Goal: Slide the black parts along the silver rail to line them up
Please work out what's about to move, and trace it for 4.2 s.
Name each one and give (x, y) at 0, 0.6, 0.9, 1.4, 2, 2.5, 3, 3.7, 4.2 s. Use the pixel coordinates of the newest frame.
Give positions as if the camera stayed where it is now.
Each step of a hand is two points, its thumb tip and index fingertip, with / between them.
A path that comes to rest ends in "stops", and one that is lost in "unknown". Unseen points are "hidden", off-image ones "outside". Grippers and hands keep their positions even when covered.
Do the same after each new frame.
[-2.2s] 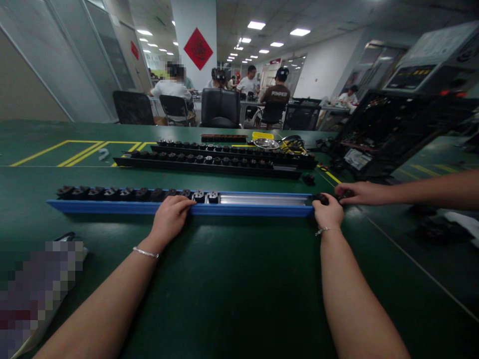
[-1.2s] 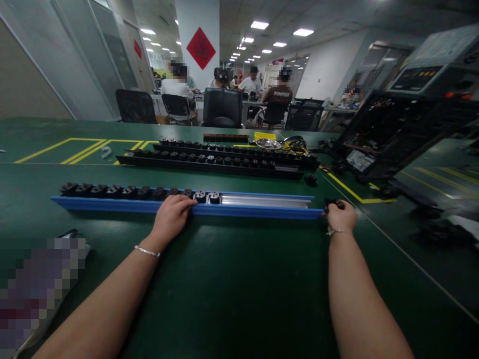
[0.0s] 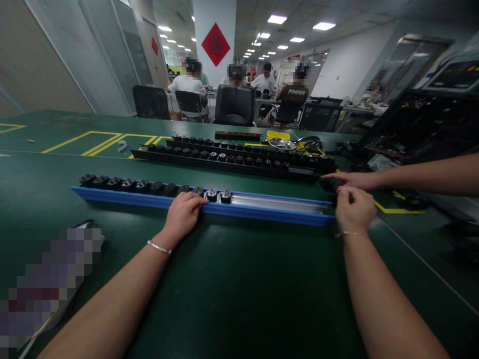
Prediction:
black socket module: (226, 196) (227, 195) (228, 195) (231, 194) (234, 196) (240, 196) (242, 197) (248, 197) (251, 197)
right hand: (341, 192)/(334, 190) (219, 194)/(223, 190) (223, 195)/(225, 190) (226, 195)/(227, 191) (230, 196)/(232, 193) (235, 198)/(238, 194) (237, 198)/(241, 196) (244, 198)/(246, 199) (246, 199)/(248, 199)

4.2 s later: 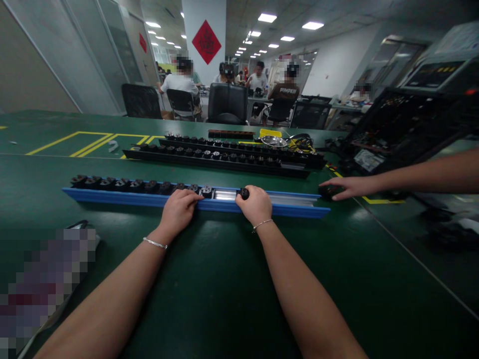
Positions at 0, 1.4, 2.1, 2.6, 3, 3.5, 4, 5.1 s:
black socket module: (245, 193) (252, 194) (258, 194) (260, 195) (262, 195) (263, 196) (266, 198) (275, 199)
right hand: (240, 195)/(242, 195) (248, 196)/(250, 196) (255, 196)/(256, 197) (255, 196)/(257, 196) (258, 197)/(259, 197) (260, 198)/(260, 198) (262, 200)/(263, 199) (271, 201)/(271, 197)

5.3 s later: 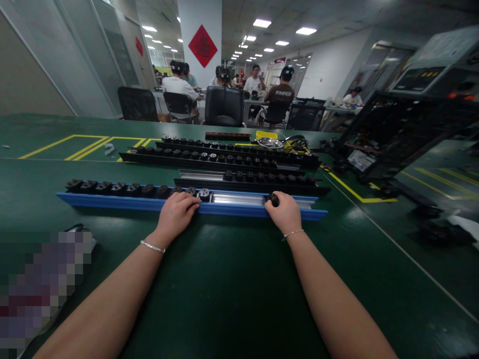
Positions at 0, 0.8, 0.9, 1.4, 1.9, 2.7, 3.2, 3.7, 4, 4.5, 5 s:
black socket module: (274, 199) (280, 200) (280, 200) (282, 199) (284, 200) (290, 199) (292, 200) (295, 201) (298, 200) (300, 201) (304, 201)
right hand: (270, 201)/(269, 198) (275, 202)/(275, 197) (275, 202)/(275, 197) (278, 202)/(277, 196) (279, 202)/(280, 196) (285, 201)/(286, 195) (288, 202)/(288, 197) (290, 203)/(290, 197) (292, 202)/(294, 196) (296, 203)/(297, 197) (299, 203)/(300, 197)

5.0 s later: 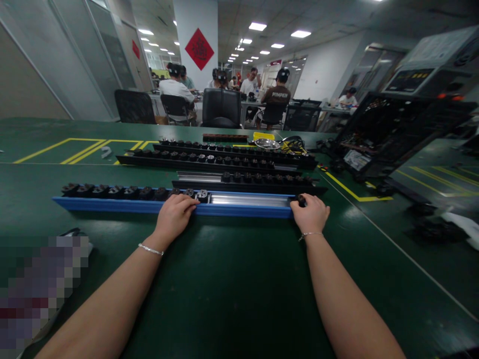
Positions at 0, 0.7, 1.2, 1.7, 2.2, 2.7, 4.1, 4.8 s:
black socket module: (302, 200) (306, 200) (313, 201) (319, 201) (327, 202) (353, 208) (337, 204) (337, 204)
right hand: (296, 202)/(297, 196) (302, 202)/(302, 197) (306, 202)/(307, 197) (313, 203)/(313, 198) (320, 203)/(322, 199) (343, 207)/(346, 203) (198, 194)/(200, 189) (205, 195)/(206, 191)

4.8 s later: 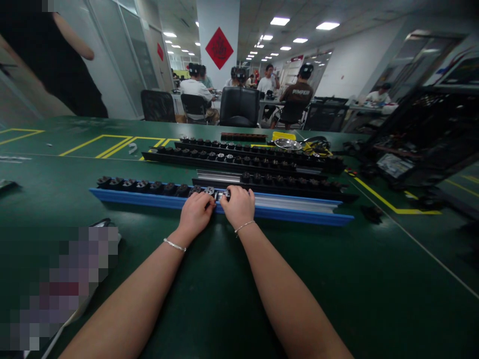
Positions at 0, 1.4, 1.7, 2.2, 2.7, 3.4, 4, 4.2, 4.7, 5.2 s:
black socket module: (225, 194) (241, 196) (242, 195) (244, 194) (245, 195) (245, 196) (247, 196) (247, 195) (249, 195) (252, 196)
left hand: (212, 203)/(213, 207) (213, 203)/(213, 206) (216, 204)/(220, 200) stops
right hand: (224, 195)/(226, 191) (237, 197)/(238, 191) (238, 196)/(241, 193) (240, 196)/(243, 193) (241, 196)/(247, 194) (242, 197)/(246, 197) (243, 198)/(247, 196) (244, 198)/(247, 196) (246, 197)/(249, 196) (248, 198)/(250, 197)

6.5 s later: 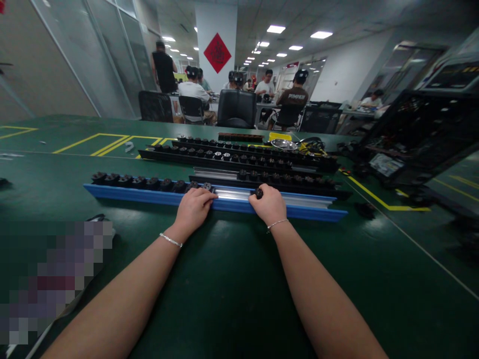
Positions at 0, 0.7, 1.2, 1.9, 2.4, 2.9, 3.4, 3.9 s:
black socket module: (259, 192) (260, 194) (262, 194) (265, 194) (269, 194) (272, 195) (275, 195) (277, 196)
right hand: (255, 195)/(256, 195) (256, 195)/(257, 195) (259, 196)/(261, 195) (261, 197)/(262, 196) (264, 196)/(266, 196) (268, 197)/(268, 193) (271, 198)/(272, 195) (273, 198)/(273, 199)

